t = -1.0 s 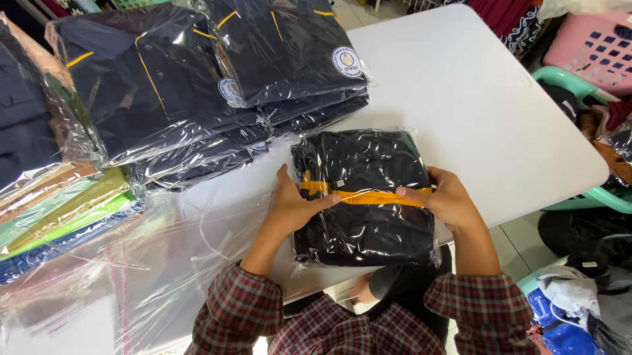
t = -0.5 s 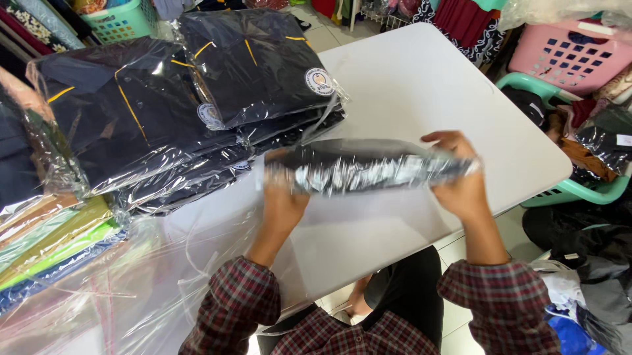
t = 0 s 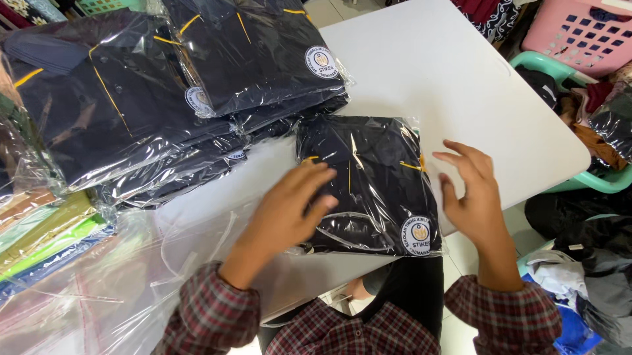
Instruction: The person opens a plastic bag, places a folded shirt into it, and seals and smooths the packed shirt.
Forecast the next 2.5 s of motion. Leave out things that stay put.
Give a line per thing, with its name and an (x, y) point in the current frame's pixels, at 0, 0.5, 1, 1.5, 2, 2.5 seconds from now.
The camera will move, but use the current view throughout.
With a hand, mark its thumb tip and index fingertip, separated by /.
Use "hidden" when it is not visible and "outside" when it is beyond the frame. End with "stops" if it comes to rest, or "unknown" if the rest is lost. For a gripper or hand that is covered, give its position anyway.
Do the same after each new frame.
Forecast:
navy polo shirt in clear plastic bag: (365, 185) (357, 179) (357, 180) (361, 182) (366, 192) (128, 65)
thin translucent peel-off strip: (348, 216) (348, 216) (363, 216) hidden hidden hidden
left hand: (329, 198)/(335, 175) (350, 204)/(354, 172) (357, 223)/(344, 218) (255, 204)/(264, 190) (339, 188)/(302, 152) (95, 93)/outside
right hand: (444, 177)/(428, 154) (372, 188)/(362, 163) (371, 187)/(364, 161) (375, 188)/(369, 161) (403, 191)/(434, 160) (202, 71)/outside

